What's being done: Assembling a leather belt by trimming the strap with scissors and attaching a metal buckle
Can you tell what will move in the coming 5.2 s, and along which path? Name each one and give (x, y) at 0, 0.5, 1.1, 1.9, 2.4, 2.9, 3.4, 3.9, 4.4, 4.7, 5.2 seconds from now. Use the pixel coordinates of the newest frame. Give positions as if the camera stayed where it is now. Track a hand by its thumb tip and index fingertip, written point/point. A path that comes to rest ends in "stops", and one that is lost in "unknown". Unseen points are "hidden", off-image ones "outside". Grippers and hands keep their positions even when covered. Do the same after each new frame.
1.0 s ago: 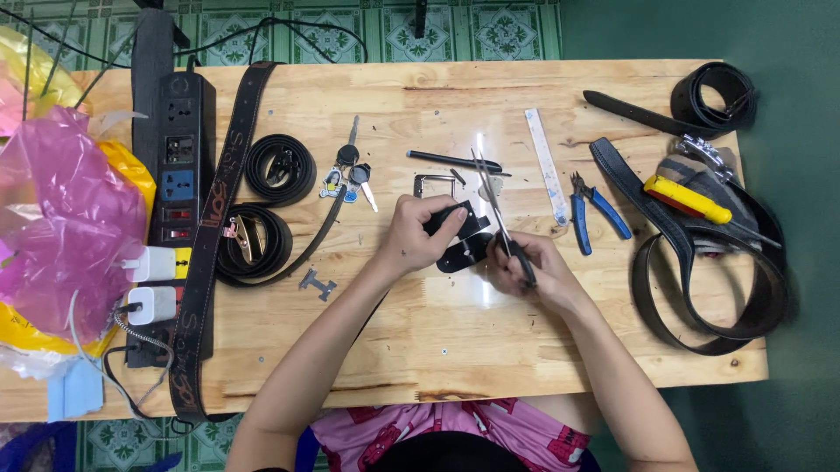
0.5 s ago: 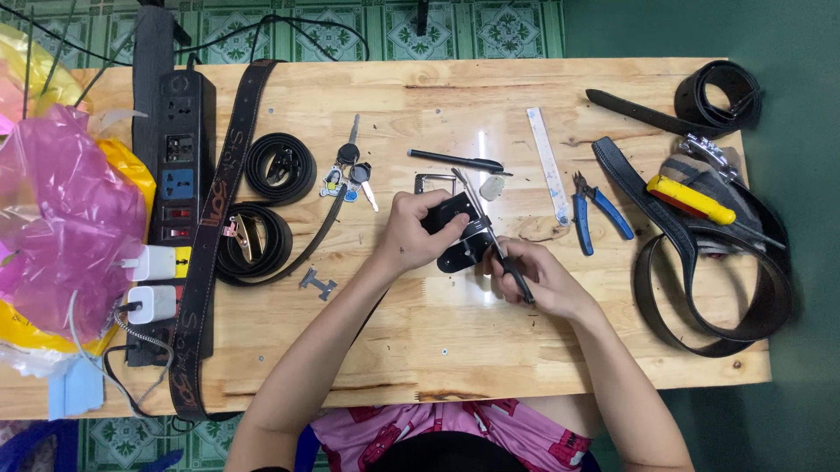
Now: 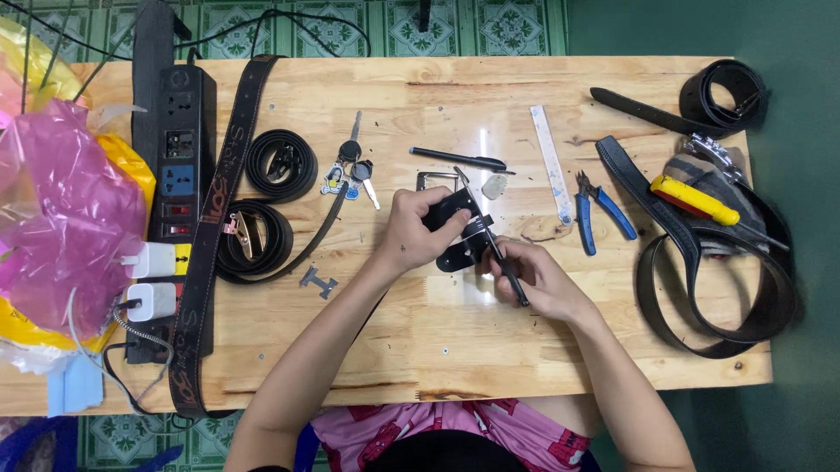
black-handled scissors: (491, 237) (492, 238) (492, 237) (492, 237) (489, 237) (498, 238) (536, 210) (547, 208) (539, 208) (544, 204) (545, 189)
black leather belt strap: (444, 211) (444, 211) (444, 210) (443, 209) (442, 208) (443, 205) (446, 204) (442, 194) (438, 191) (440, 189) (439, 203)
left hand: (464, 211)/(456, 221) (465, 211)/(459, 220) (464, 211)/(458, 221) (464, 211)/(460, 219) (466, 210)/(460, 220) (465, 206)/(456, 219) (466, 204)/(461, 212) (441, 193)/(458, 193) (445, 183)/(453, 180) (445, 186)/(454, 176) (454, 197)/(459, 184)
right hand: (492, 279)/(495, 276) (496, 280)/(495, 281) (495, 283)/(495, 281) (495, 283)/(495, 281) (486, 283)/(492, 284) (485, 270)/(495, 274) (525, 230)/(542, 245) (535, 228)/(555, 246) (528, 229)/(549, 230) (531, 220)/(539, 227) (478, 240)/(468, 224)

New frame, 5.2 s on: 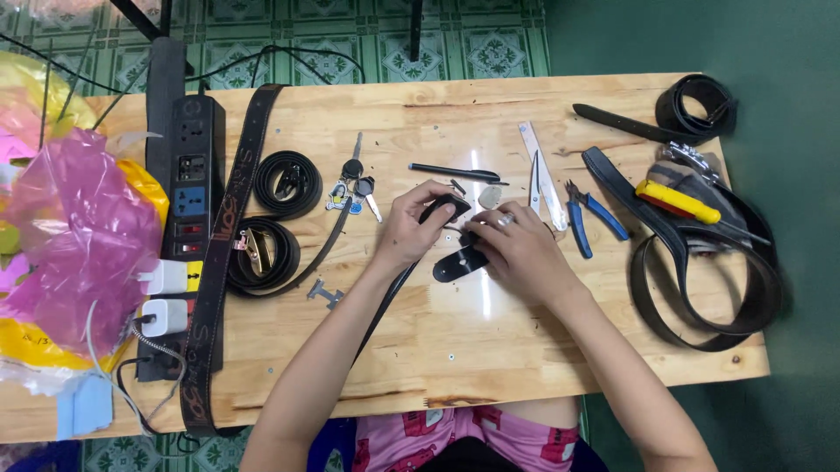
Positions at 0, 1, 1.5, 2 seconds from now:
black leather belt strap: (440, 210) (448, 230) (454, 235) (453, 236)
small black belt keeper loop: (469, 237) (483, 222) stops
left hand: (454, 203)/(458, 191) (477, 230)/(478, 208) (477, 238)/(474, 222) (483, 237)/(488, 239)
right hand: (478, 242)/(468, 227) (478, 230)/(478, 225) (481, 235)/(486, 238) (481, 238)/(489, 239)

